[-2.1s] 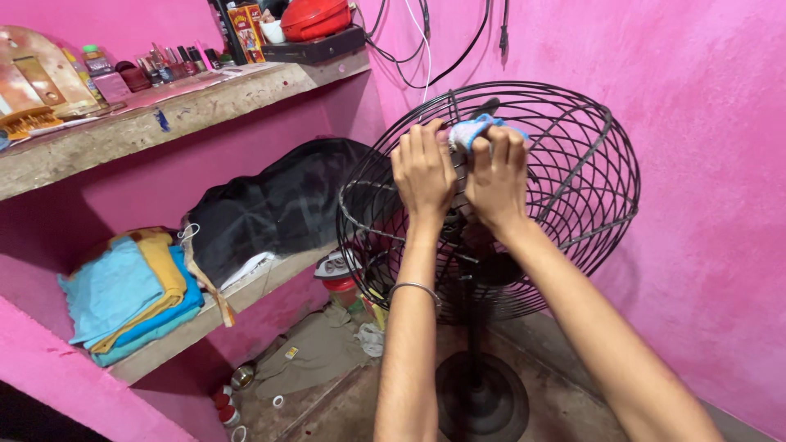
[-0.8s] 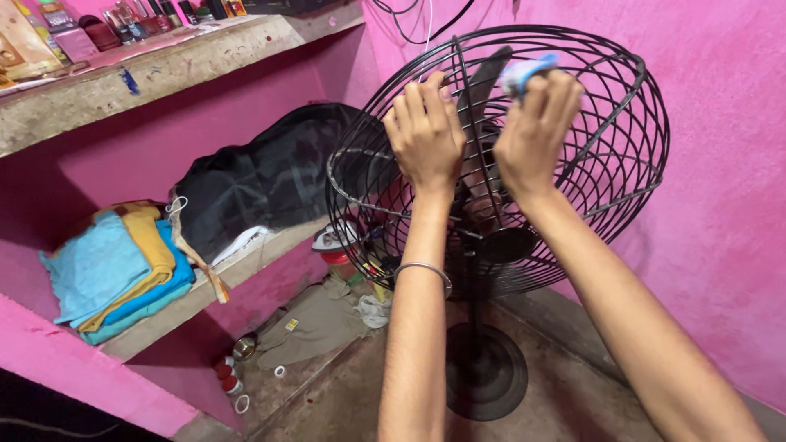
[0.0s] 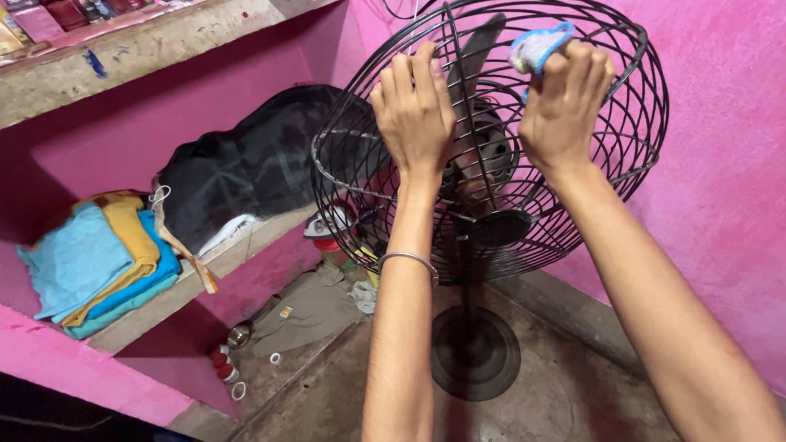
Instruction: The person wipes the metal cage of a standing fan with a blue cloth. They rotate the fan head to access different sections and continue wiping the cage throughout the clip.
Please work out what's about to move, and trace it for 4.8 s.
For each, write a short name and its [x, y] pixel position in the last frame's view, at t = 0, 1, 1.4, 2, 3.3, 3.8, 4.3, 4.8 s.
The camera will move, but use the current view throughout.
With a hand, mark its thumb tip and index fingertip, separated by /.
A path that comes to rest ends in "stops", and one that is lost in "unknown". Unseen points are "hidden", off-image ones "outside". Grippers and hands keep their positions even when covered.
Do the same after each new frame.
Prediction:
blue and white cloth: [540, 49] [467, 79] [477, 79] [487, 76] [588, 63] [511, 84] [547, 83] [585, 84]
right hand: [546, 89]/[546, 69] [452, 120]/[463, 100] [469, 112]/[478, 95] [486, 106]/[491, 91] [564, 94]/[582, 77] [493, 142]/[498, 114] [536, 120]/[548, 104] [563, 129]/[579, 107]

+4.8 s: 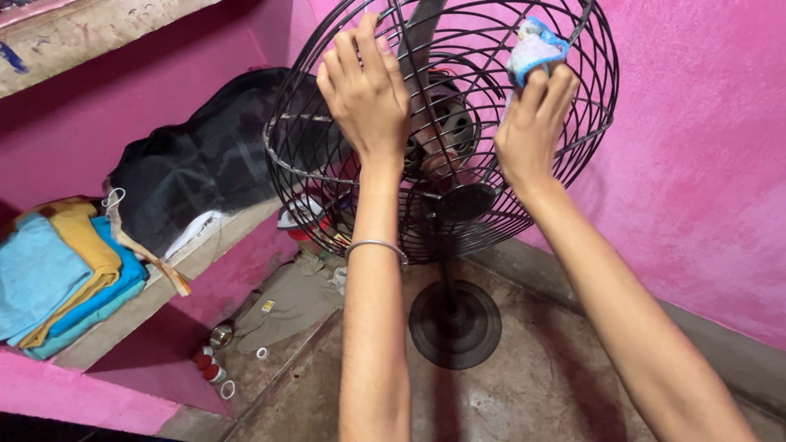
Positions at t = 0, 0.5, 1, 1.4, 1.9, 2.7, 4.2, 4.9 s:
blue and white cloth: [536, 52] [432, 64] [472, 56] [544, 50] [454, 70] [529, 65] [530, 59] [451, 86]
left hand: [383, 48]/[365, 13] [387, 49]/[366, 12] [390, 47]/[369, 19] [405, 68]/[390, 23] [405, 96]/[406, 47] [408, 69]/[391, 43] [414, 79]/[381, 38] [413, 83]/[381, 38]
right hand: [518, 100]/[531, 76] [436, 121]/[431, 87] [481, 102]/[477, 78] [529, 96]/[543, 71] [461, 115]/[466, 79] [517, 103]/[532, 77] [532, 101]/[528, 83] [466, 130]/[458, 95]

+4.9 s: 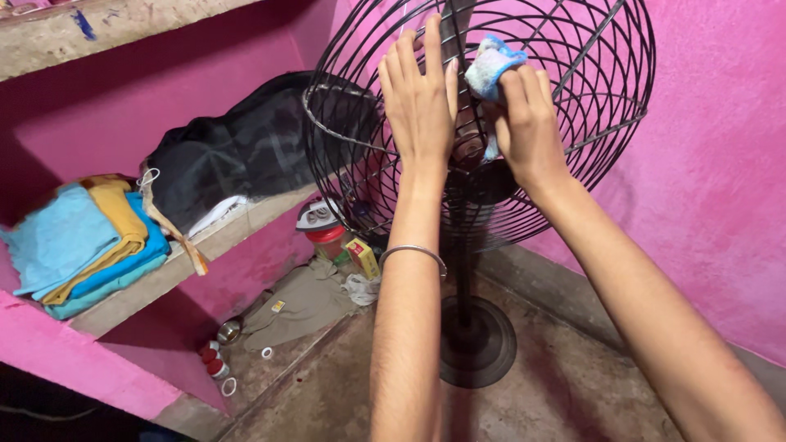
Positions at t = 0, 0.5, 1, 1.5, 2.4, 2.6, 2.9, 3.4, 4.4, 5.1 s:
blue and white cloth: [493, 68] [535, 67] [489, 61] [500, 67] [491, 97] [497, 101] [529, 103] [501, 97] [494, 52] [568, 54]
left hand: [454, 65]/[428, 15] [459, 62]/[430, 15] [453, 80]/[433, 12] [438, 85]/[431, 12] [452, 87]/[436, 24] [448, 87]/[435, 23] [441, 80]/[440, 14] [446, 92]/[437, 24] [445, 98]/[441, 24] [447, 104]/[440, 29]
right hand: [503, 114]/[500, 74] [528, 98]/[543, 78] [479, 104]/[492, 69] [501, 108]/[506, 82] [492, 141]/[501, 106] [498, 149]/[504, 113] [524, 145]/[537, 110] [496, 143]/[498, 113] [503, 107]/[495, 68] [551, 89]/[560, 59]

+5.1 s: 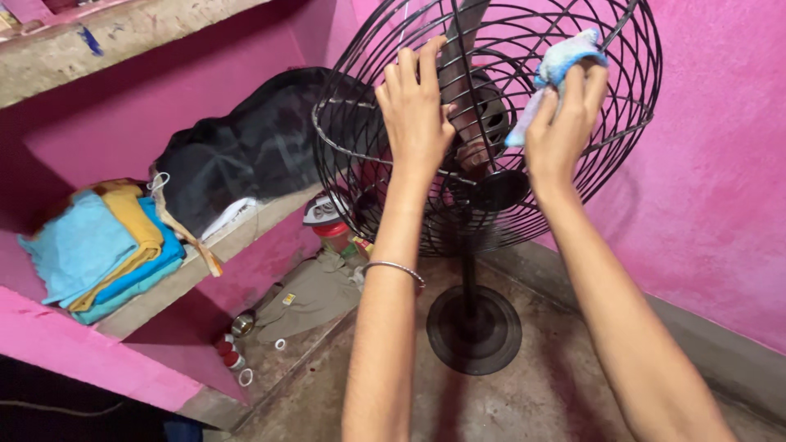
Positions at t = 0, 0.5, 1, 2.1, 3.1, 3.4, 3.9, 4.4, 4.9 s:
blue and white cloth: [566, 61] [491, 70] [504, 73] [490, 3] outside outside [641, 14] [649, 21] [657, 75]
black standing fan with wire cage: [485, 110] [484, 112] [492, 117] [485, 113] [489, 114] [478, 109] [466, 108] stops
left hand: [445, 112]/[436, 40] [441, 115]/[435, 43] [442, 121]/[434, 44] [433, 125]/[430, 48] outside outside [611, 5]/outside [612, 0]/outside outside
right hand: [550, 96]/[559, 66] [484, 119]/[479, 87] [508, 119]/[498, 88] [504, 50]/outside [589, 59]/[625, 5] [691, 23]/outside [652, 19]/[655, 5] [663, 29]/[658, 20] [673, 79]/[664, 65]

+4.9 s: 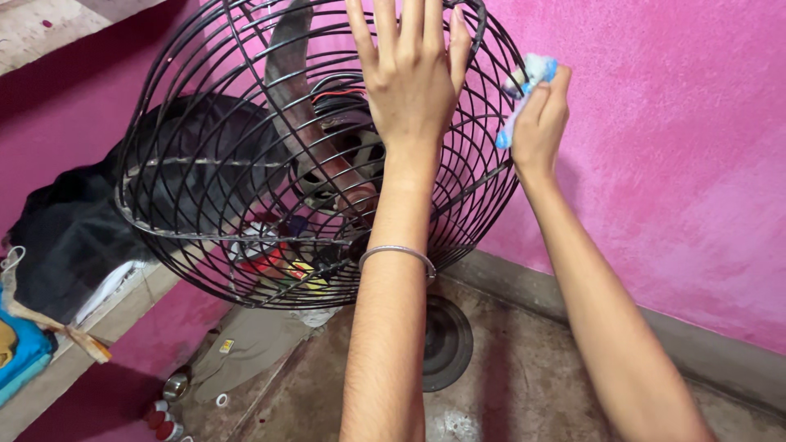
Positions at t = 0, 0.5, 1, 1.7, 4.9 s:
blue and white cloth: [531, 80] [534, 108] [498, 28] [522, 59] [501, 65]
left hand: [456, 9]/outside [454, 12]/outside [452, 18]/[428, 3] [453, 18]/[427, 11] unknown
right hand: [546, 84]/[535, 69] [547, 114]/[548, 98] [501, 30]/[509, 12] [532, 58]/[527, 62] [489, 84]/[509, 62]

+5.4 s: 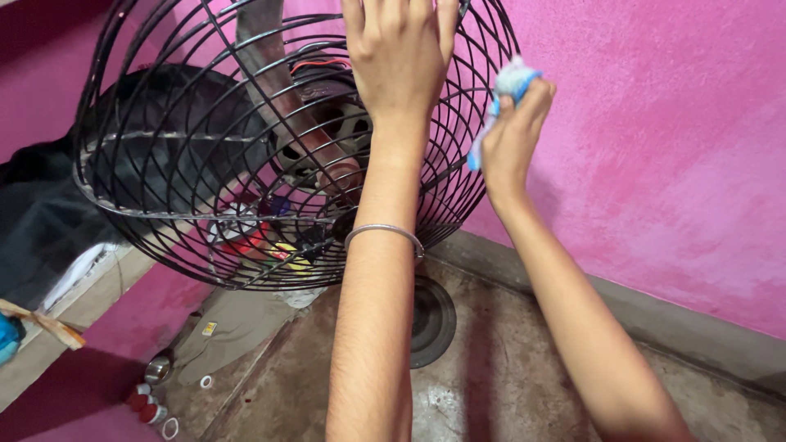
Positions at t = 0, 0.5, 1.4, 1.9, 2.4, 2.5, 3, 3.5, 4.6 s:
blue and white cloth: [513, 86] [505, 76] [501, 85] [473, 61] [476, 52] [484, 59] [496, 103] [453, 53] [439, 97]
black standing fan with wire cage: [295, 120] [300, 117] [317, 125] [315, 120] [315, 112] [314, 113] [315, 113] [312, 116] [321, 116]
left hand: outside/[418, 1] outside [432, 2]/outside [393, 49]/outside [404, 55]/outside [402, 55]/outside [406, 56]/outside [398, 54]/outside [398, 56]/outside
right hand: [507, 99]/[516, 88] [496, 86]/[509, 76] [490, 103]/[510, 80] [470, 67]/[485, 53] [464, 73]/[485, 55] [471, 78]/[491, 61] [484, 111]/[501, 101] [432, 82]/[453, 62] [431, 117]/[450, 106]

